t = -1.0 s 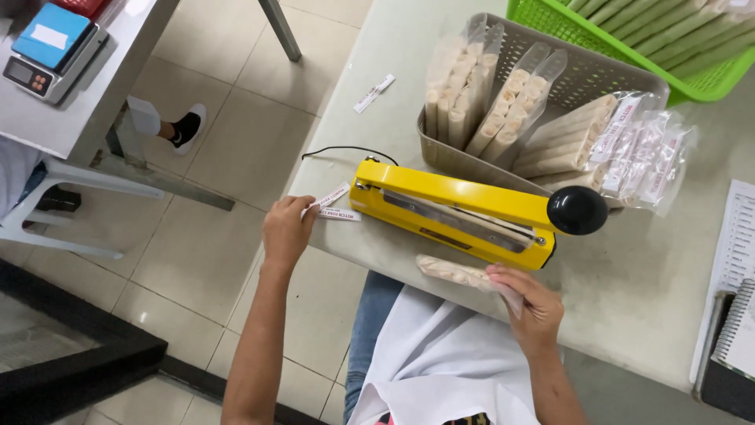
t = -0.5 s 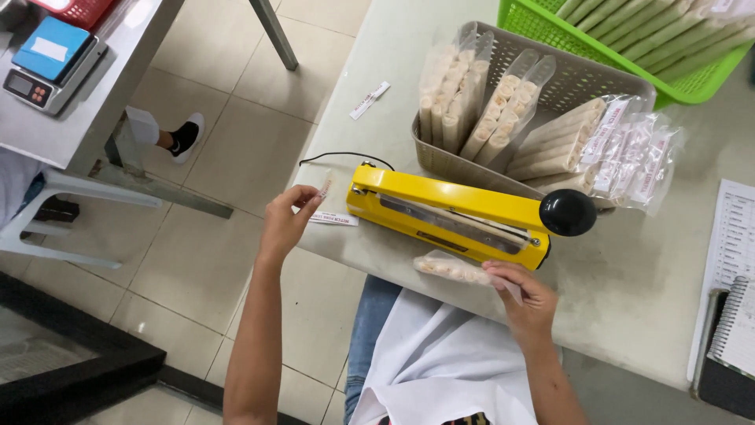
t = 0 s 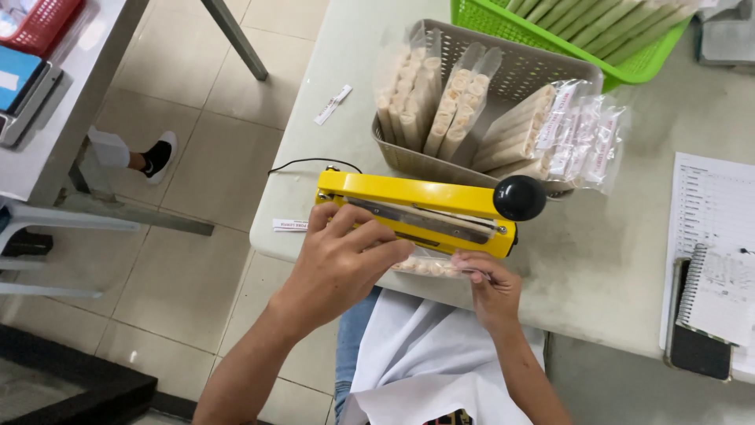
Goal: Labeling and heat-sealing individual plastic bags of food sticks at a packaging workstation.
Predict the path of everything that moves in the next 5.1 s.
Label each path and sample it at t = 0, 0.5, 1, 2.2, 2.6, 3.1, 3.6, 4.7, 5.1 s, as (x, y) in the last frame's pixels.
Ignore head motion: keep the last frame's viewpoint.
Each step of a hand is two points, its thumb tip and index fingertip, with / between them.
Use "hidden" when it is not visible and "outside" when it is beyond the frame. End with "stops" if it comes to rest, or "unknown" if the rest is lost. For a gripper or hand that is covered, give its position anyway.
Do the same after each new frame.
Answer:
clear bag of food sticks: (432, 267) (455, 269) (448, 269) (431, 283) (417, 274) (413, 279) (415, 276) stops
white printed paper label: (425, 253) (472, 260) (457, 266) (436, 232) (422, 216) (415, 218) (417, 220) (419, 212) (416, 213)
left hand: (396, 253)/(410, 252) (444, 261)/(453, 260) (434, 265)/(443, 262) (429, 267)/(427, 260) (414, 247)/(415, 244) (417, 249)/(411, 243) (415, 253)/(419, 244) (408, 235)/(409, 237) (407, 242)/(409, 239)
right hand: (472, 273)/(458, 266) (474, 276)/(459, 267) (475, 273)/(460, 264) (480, 226)/(482, 238) (528, 203)/(529, 202) (420, 228)/(435, 206) (415, 227)/(425, 220) (466, 178)/(489, 193) (470, 185)/(491, 204)

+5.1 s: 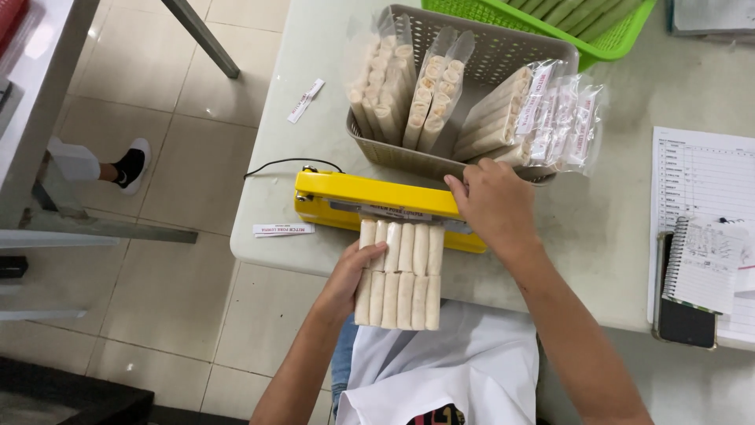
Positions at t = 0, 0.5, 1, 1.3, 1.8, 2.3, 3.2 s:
clear bag of food sticks: (399, 270) (399, 269) (400, 270) (401, 268) (392, 273) (538, 63) (479, 114)
white printed paper label: (396, 211) (396, 212) (396, 213) (398, 213) (396, 247) (625, 9) (510, 97)
left hand: (389, 243)/(392, 239) (391, 243)/(391, 233) (393, 244)/(392, 237) (394, 242)/(392, 238) (381, 287)/(390, 266) outside (353, 127)/(349, 110)
right hand: (450, 179)/(472, 197) (459, 174)/(475, 199) (465, 176)/(475, 201) (465, 176)/(476, 202) (445, 199)/(454, 183) outside/(623, 15) (498, 30)/(498, 63)

